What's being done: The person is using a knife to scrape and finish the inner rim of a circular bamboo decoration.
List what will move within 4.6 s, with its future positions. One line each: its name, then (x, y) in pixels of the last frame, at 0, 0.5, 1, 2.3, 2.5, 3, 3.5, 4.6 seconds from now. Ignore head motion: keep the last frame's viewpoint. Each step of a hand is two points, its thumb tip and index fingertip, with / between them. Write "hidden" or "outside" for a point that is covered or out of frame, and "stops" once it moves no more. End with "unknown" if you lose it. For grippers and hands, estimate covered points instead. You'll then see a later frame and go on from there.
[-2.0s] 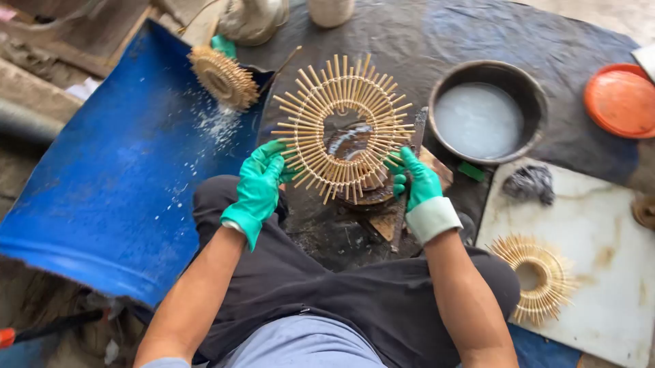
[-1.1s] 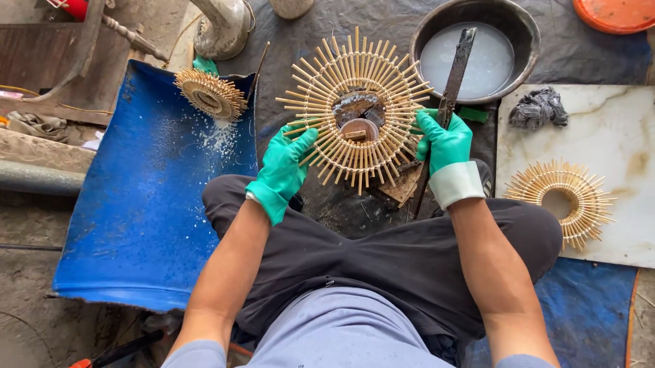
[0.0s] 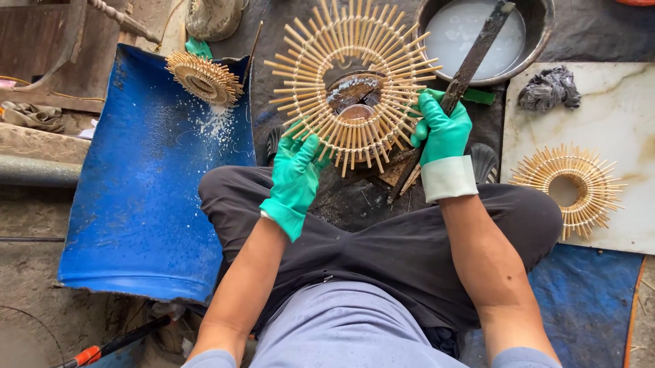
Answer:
bamboo sunburst ring: (353, 84) (349, 80) (367, 76) (325, 79) (336, 80) (357, 77) (344, 71) (340, 81)
long dark metal knife: (453, 97) (462, 108) (425, 130) (389, 179) (385, 192) (389, 182) (391, 179) (390, 193)
left hand: (312, 139)/(307, 122) (301, 110)/(298, 90) (303, 152)/(312, 122) (301, 116)/(291, 100) (307, 116)/(299, 100) (324, 125)/(317, 101) (309, 117)/(305, 102) (303, 118)/(298, 104)
right hand: (427, 96)/(427, 93) (447, 95)/(440, 96) (422, 102)/(418, 108) (381, 160)/(369, 145) (376, 160)/(364, 151) (386, 155)/(372, 145) (387, 160)/(374, 147) (376, 173)/(364, 159)

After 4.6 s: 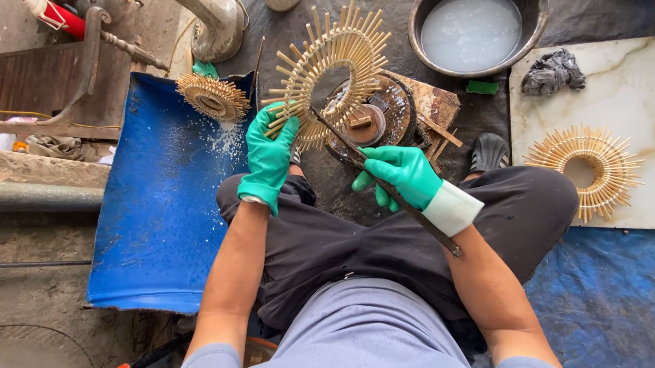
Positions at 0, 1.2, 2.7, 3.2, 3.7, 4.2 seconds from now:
bamboo sunburst ring: (327, 80) (325, 77) (336, 80) (340, 80) (324, 90) (326, 96)
long dark metal knife: (385, 182) (381, 180) (387, 168) (386, 179) (381, 186) (396, 182)
left hand: (295, 119)/(290, 106) (298, 122)/(290, 107) (303, 127)/(298, 112) (308, 133)/(294, 105) (297, 134)/(287, 123) (299, 134)/(290, 121)
right hand: (369, 163)/(358, 152) (368, 163)/(356, 149) (383, 151)/(368, 143) (379, 160)/(368, 151) (369, 167)/(357, 158) (380, 162)/(368, 157)

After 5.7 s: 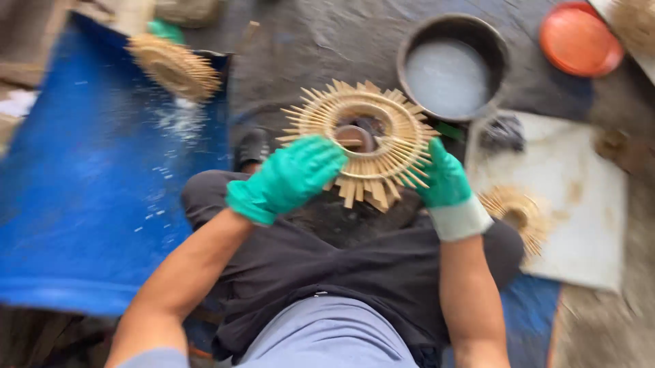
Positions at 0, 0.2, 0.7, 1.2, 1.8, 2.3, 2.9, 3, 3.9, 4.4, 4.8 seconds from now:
bamboo sunburst ring: (360, 138) (391, 135) (380, 124) (391, 117) (401, 104) (381, 148) (377, 161) (377, 161) (381, 176) (380, 180) (373, 155)
round turntable with wooden hub: (353, 141) (353, 141) (353, 141) (353, 141) (353, 141) (353, 141) (353, 141) (353, 141) (376, 154) (376, 157) (367, 137)
left hand: (327, 176)/(343, 159) (342, 216)/(349, 175) (382, 147)/(378, 137) (395, 144)/(382, 122) (389, 147)/(386, 144) (316, 138)/(320, 131) (331, 169)/(329, 163) (331, 169)/(330, 164) (363, 168)/(367, 161) (364, 171)/(368, 164) (321, 140)/(314, 130)
right hand: (443, 147)/(417, 147) (443, 151)/(434, 143) (403, 152)/(406, 141) (408, 147)/(412, 135) (406, 144)/(412, 135) (441, 158)/(434, 153) (414, 164)/(424, 159) (414, 162)/(423, 159) (384, 161)/(400, 162) (384, 158)/(400, 163) (409, 128)/(427, 119)

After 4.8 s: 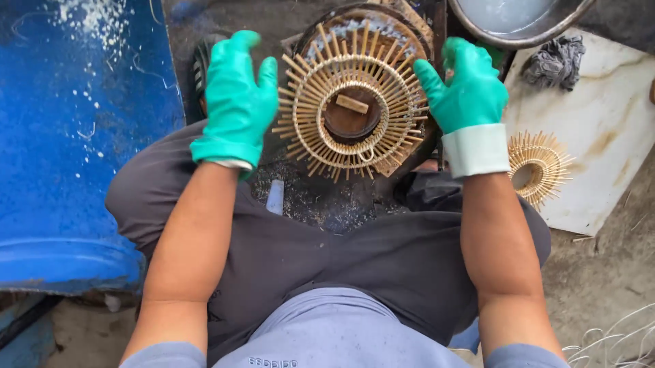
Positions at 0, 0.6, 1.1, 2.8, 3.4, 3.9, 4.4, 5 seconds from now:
bamboo sunburst ring: (353, 105) (332, 88) (317, 100) (319, 92) (320, 102) (316, 100) (347, 75) (337, 103)
round turntable with wooden hub: (353, 104) (319, 85) (328, 94) (335, 110) (349, 121) (335, 104) (346, 68) (335, 92)
left hand: (276, 68)/(264, 49) (261, 63)/(245, 41) (257, 83)/(239, 60) unknown
right hand: (414, 70)/(441, 57) (412, 95)/(421, 114) (387, 87)/(405, 94) (381, 101)/(400, 117) (383, 104)/(398, 118) (396, 108)/(406, 104) (398, 52)/(413, 64) (348, 82)/(370, 85)

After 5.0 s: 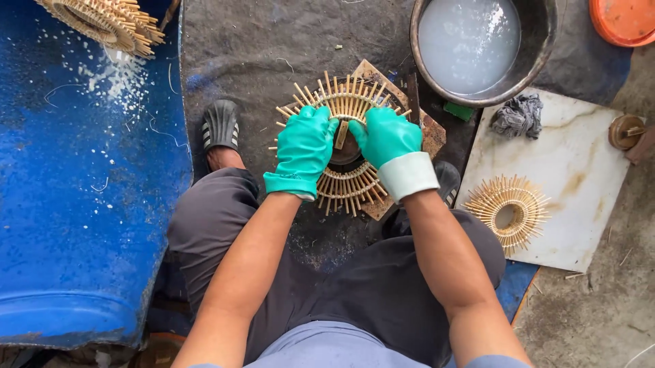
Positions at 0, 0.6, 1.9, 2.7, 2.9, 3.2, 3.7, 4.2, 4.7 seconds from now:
left hand: (335, 122)/(323, 118) (344, 117)/(333, 116) (330, 188)/(323, 159) (292, 136)/(267, 108) (293, 139)/(271, 115) (292, 141)/(273, 122) (297, 134)/(276, 105) (353, 157)/(359, 136) (355, 160)/(361, 135)
right hand: (353, 124)/(373, 127) (352, 120)/(370, 127) (361, 123)/(381, 128) (394, 125)/(418, 118) (390, 126)/(417, 124) (389, 123)/(417, 122) (388, 117)/(414, 115) (383, 134)/(411, 117) (385, 125)/(414, 107)

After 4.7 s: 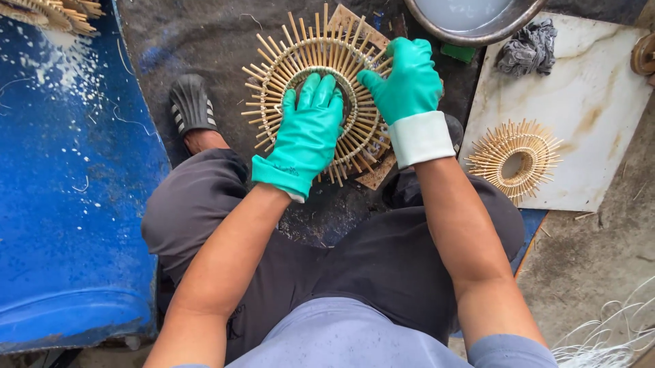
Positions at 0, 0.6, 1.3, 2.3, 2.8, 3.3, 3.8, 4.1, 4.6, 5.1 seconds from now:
long dark metal knife: (399, 29) (399, 29) (410, 109) (382, 214) (390, 220) (398, 225) (394, 224) (394, 227) (394, 228) (394, 211)
round turntable with wooden hub: (325, 102) (335, 103) (335, 103) (335, 118) (333, 116) (334, 118) (333, 115) (332, 113) (334, 106) (338, 108)
left hand: (333, 124)/(335, 95) (323, 119)/(323, 79) (320, 115)/(320, 85) (326, 115)/(330, 91) (323, 114)/(328, 93) (320, 115)/(328, 91) (319, 119)/(326, 98) (318, 114)/(329, 98) (328, 113)/(332, 95) (333, 130)/(325, 85)
right hand: (362, 78)/(392, 51) (408, 108)/(431, 102) (403, 115)/(405, 117) (384, 186)/(382, 162) (394, 194)/(394, 169) (401, 202)/(405, 177) (393, 199)/(392, 175) (389, 201)/(389, 178) (388, 199)/(386, 177) (389, 184)/(391, 162)

